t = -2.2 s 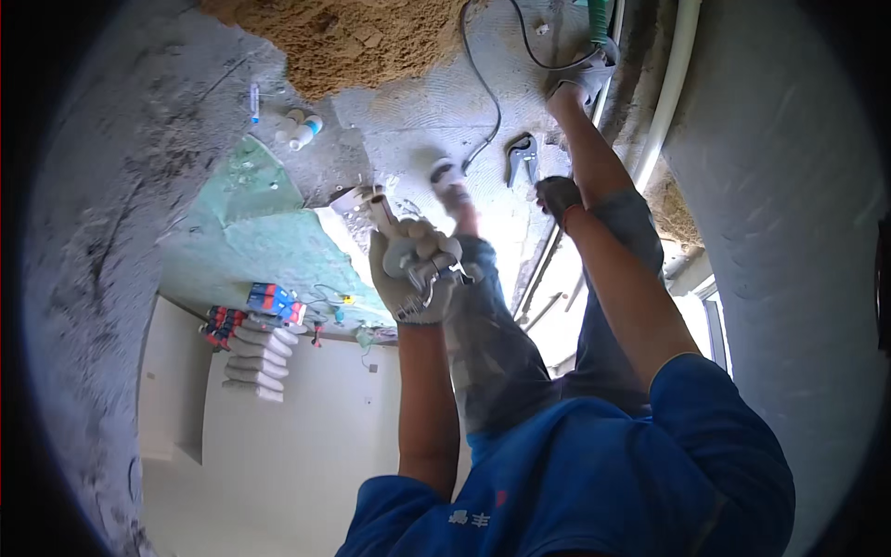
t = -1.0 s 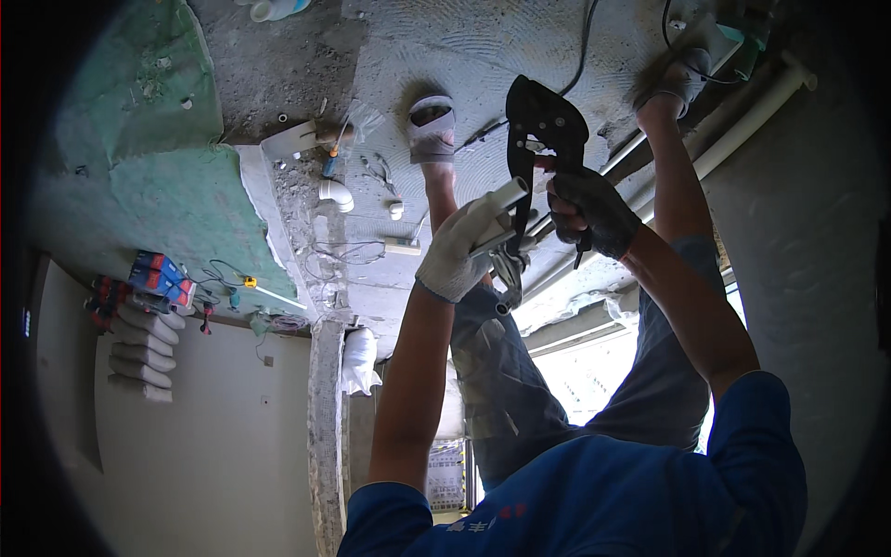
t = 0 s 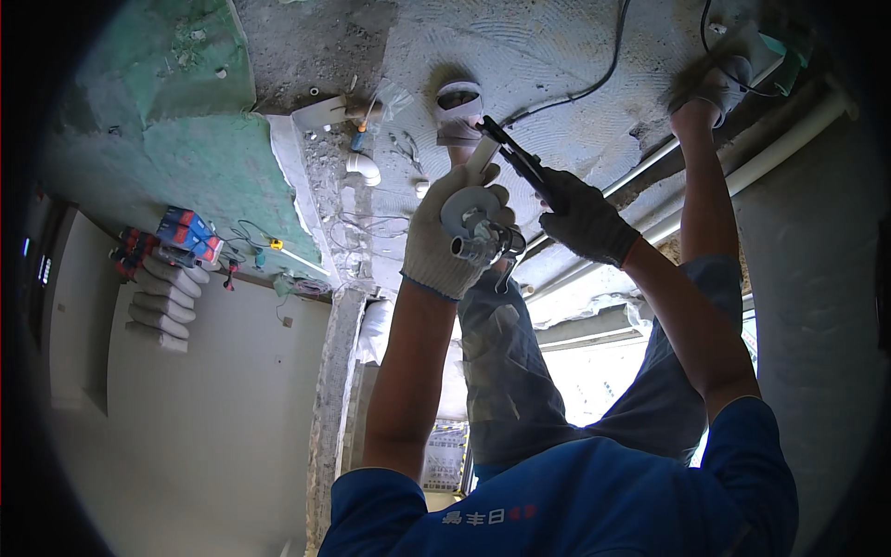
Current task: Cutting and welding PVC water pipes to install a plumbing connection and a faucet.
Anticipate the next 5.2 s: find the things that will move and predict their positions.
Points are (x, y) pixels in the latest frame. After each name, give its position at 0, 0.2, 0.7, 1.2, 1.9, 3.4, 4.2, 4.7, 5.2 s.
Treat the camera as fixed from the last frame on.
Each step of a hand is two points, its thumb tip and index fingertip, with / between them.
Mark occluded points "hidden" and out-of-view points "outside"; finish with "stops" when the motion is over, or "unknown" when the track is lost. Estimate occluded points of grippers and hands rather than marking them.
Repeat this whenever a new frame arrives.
chrome faucet with white pipe elbow: (473, 219) (489, 221) (490, 228) (484, 228) (486, 224) (491, 220) (470, 224) (406, 232) (302, 219)
black pipe cutter: (521, 159) (515, 158) (514, 166) (511, 166) (514, 160) (520, 162) (497, 164) (420, 177) (285, 194)
left hand: (454, 171)/(489, 176) (467, 174)/(499, 176) (468, 178)/(499, 179) (463, 183)/(494, 181) (476, 177)/(499, 180) (478, 166)/(506, 164) (470, 189)/(485, 174) (380, 188)/(421, 172) (278, 190)/(305, 175)
right hand: (547, 215)/(535, 172) (547, 219)/(535, 175) (546, 223)/(539, 179) (549, 227)/(537, 182) (536, 211)/(541, 189) (532, 228)/(539, 187) (511, 222)/(516, 185) (461, 226)/(480, 206) (361, 204)/(374, 183)

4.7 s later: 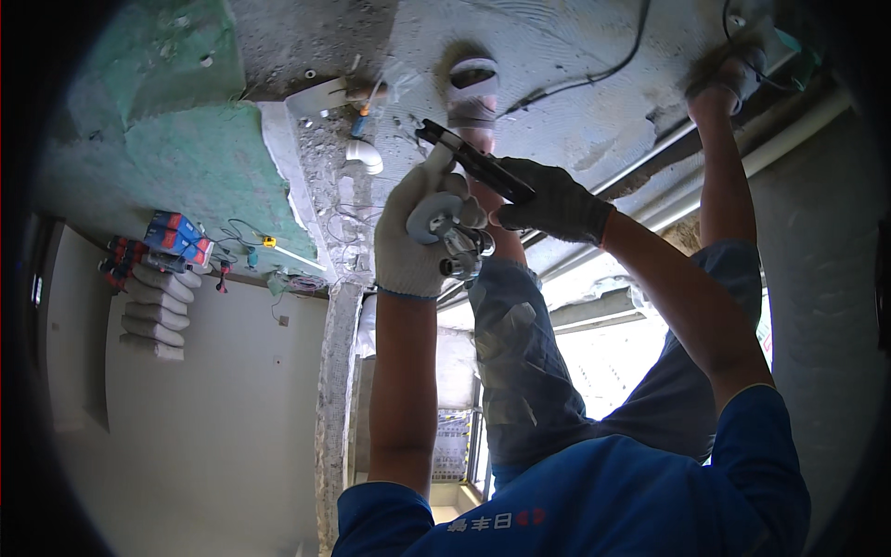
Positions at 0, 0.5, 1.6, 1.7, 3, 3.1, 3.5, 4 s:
chrome faucet with white pipe elbow: (441, 223) (308, 212) (654, 177) (717, 189) hidden hidden hidden hidden
black pipe cutter: (471, 157) (348, 146) (636, 38) (649, 34) hidden hidden hidden hidden
left hand: (409, 171)/(455, 153) (280, 180)/(311, 161) (703, 101)/(671, 59) (762, 130)/(735, 70) unknown
right hand: (495, 214)/(511, 192) (375, 192)/(388, 168) (620, 111)/(599, 71) (642, 116)/(623, 81) unknown

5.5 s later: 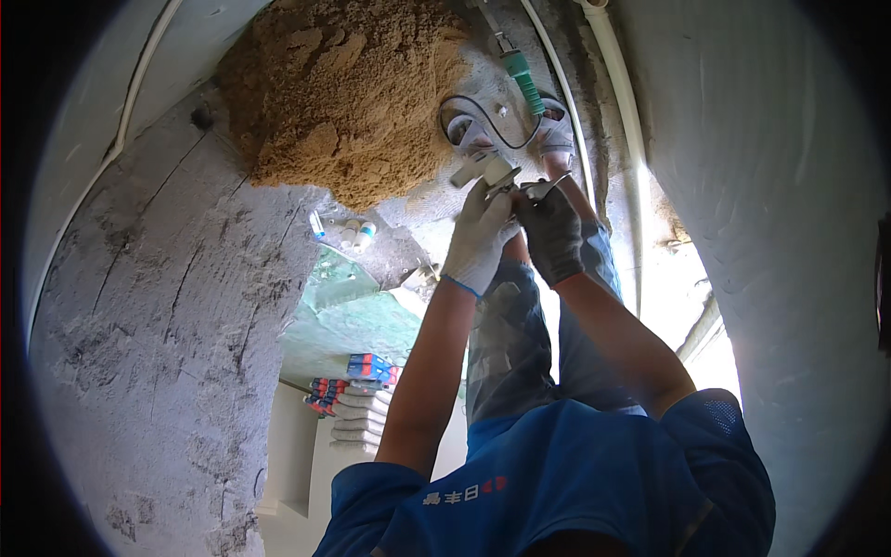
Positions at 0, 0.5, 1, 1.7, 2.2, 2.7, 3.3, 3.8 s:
chrome faucet with white pipe elbow: (505, 182) (467, 181) (444, 179) (457, 189) (462, 250) (453, 252) (441, 256) (473, 96)
green pipe welding iron: (515, 64) (515, 64) (515, 64) (507, 108) (479, 180) (413, 217) (361, 207) (490, 90)
left hand: (506, 196)/(504, 177) (460, 169)/(464, 161) (431, 162)/(439, 160) (455, 179)/(457, 191) (447, 216)/(457, 193) (461, 275)/(481, 213) (399, 285)/(428, 250) (481, 201)/(506, 142)
right hand: (514, 198)/(515, 195) (509, 216)/(509, 178) (510, 160)/(512, 140) (512, 159)/(520, 146) (501, 270)/(505, 203) (456, 291)/(462, 227) (459, 251)/(434, 209) (500, 178)/(482, 138)

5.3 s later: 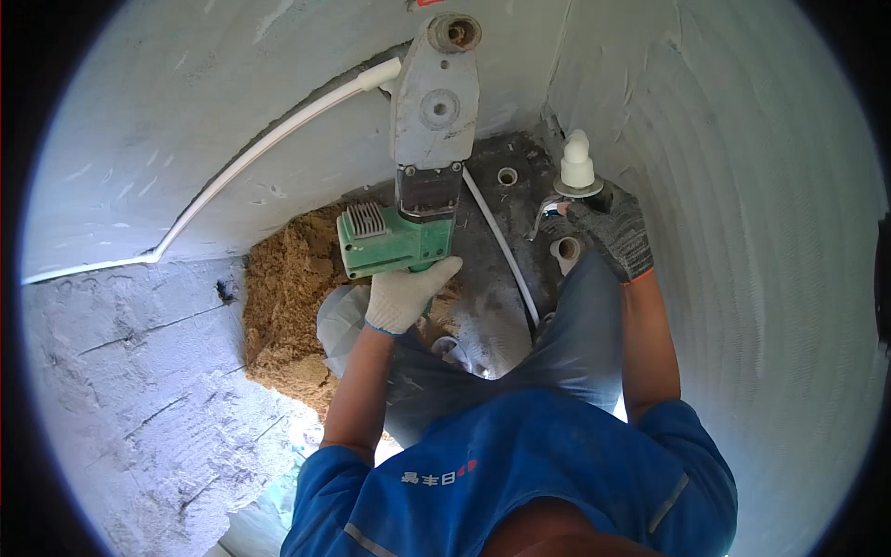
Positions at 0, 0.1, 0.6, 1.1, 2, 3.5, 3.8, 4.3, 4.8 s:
chrome faucet with white pipe elbow: (576, 189) (585, 191) (563, 195) (565, 189) (515, 74) stops
green pipe welding iron: (400, 240) (398, 244) (447, 258) (477, 214) (480, 217) (486, 216) (476, 213) (484, 214) (490, 215)
left hand: (452, 266)/(440, 254) (450, 267)/(441, 258) (474, 283)/(470, 273) (495, 240)/(490, 250) (506, 241)/(512, 248) (515, 243)/(511, 248) (513, 238)/(521, 250) (517, 238)/(521, 250) (526, 241)/(521, 250)
right hand: (569, 209)/(570, 187) (572, 212)/(570, 184) (580, 190)/(549, 185) (581, 167)/(550, 167) (522, 46)/(500, 56) (502, 29)/(489, 58) (502, 35)/(493, 53) (504, 35)/(489, 57) (510, 37)/(488, 44)

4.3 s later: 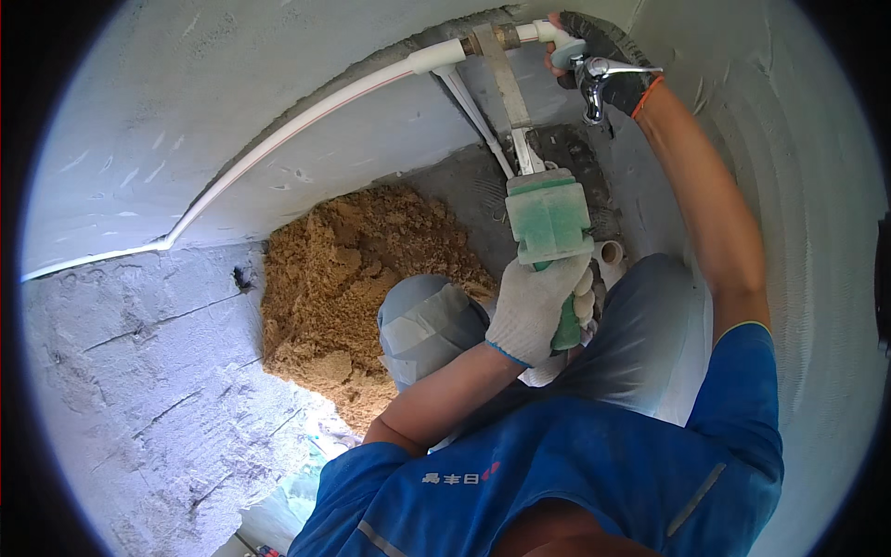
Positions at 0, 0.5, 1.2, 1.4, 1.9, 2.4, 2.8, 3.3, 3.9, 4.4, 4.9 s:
chrome faucet with white pipe elbow: (575, 58) (575, 57) (576, 57) (576, 53) (567, 60) (560, 56) (556, 59) (556, 54) stops
green pipe welding iron: (547, 217) (556, 219) (561, 217) (557, 214) (548, 206) (545, 208) (537, 213) (540, 204) (542, 209) (546, 183) (538, 187)
left hand: (584, 248)/(585, 260) (595, 253)/(586, 261) (593, 254)/(585, 259) (590, 249)/(582, 257) (588, 254)/(584, 267) (580, 243)/(573, 253) (577, 245)/(576, 249) (581, 247)/(575, 257) (581, 235)/(575, 245) (593, 240)/(584, 248) (592, 240)/(584, 256)
right hand: (565, 19)/(546, 41) (571, 21)/(546, 27) (558, 18)/(542, 41) (573, 22)/(550, 26) (547, 16)/(536, 40) (537, 22)/(535, 52) (536, 18)/(524, 42) (536, 23)/(526, 34) (532, 22)/(526, 44) (544, 26)/(530, 30) (546, 46)/(535, 38)

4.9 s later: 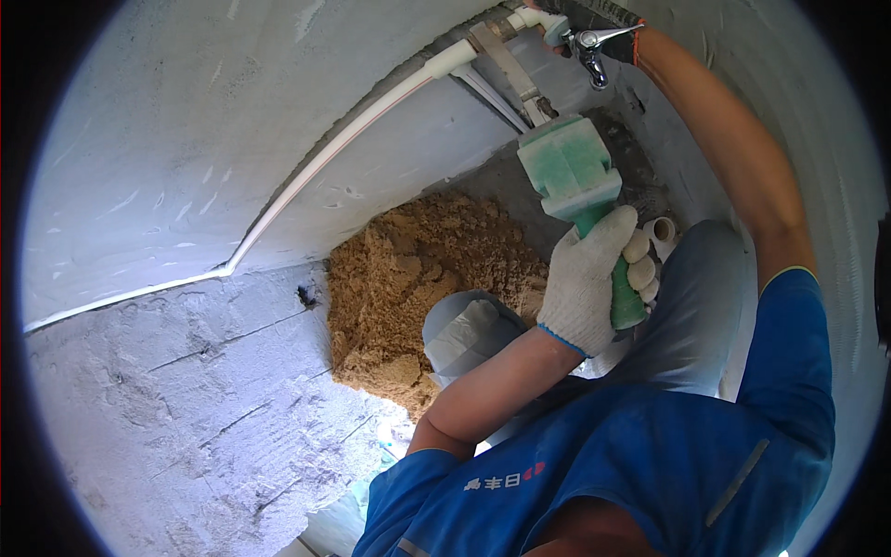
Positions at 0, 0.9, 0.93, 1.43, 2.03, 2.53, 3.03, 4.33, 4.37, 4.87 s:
green pipe welding iron: (568, 166) (570, 168) (572, 169) (578, 175) (586, 171) (587, 172) (571, 168) (564, 161) (564, 161) (580, 192)
right hand: (552, 32)/(540, 26) (535, 18)/(525, 14) (535, 19)/(523, 14) (540, 25)/(542, 26) (538, 26)/(526, 18) (530, 0)/(527, 11) (546, 16)/(538, 15) (543, 23)/(533, 13) (541, 23)/(531, 12) (532, 7)/(530, 17)

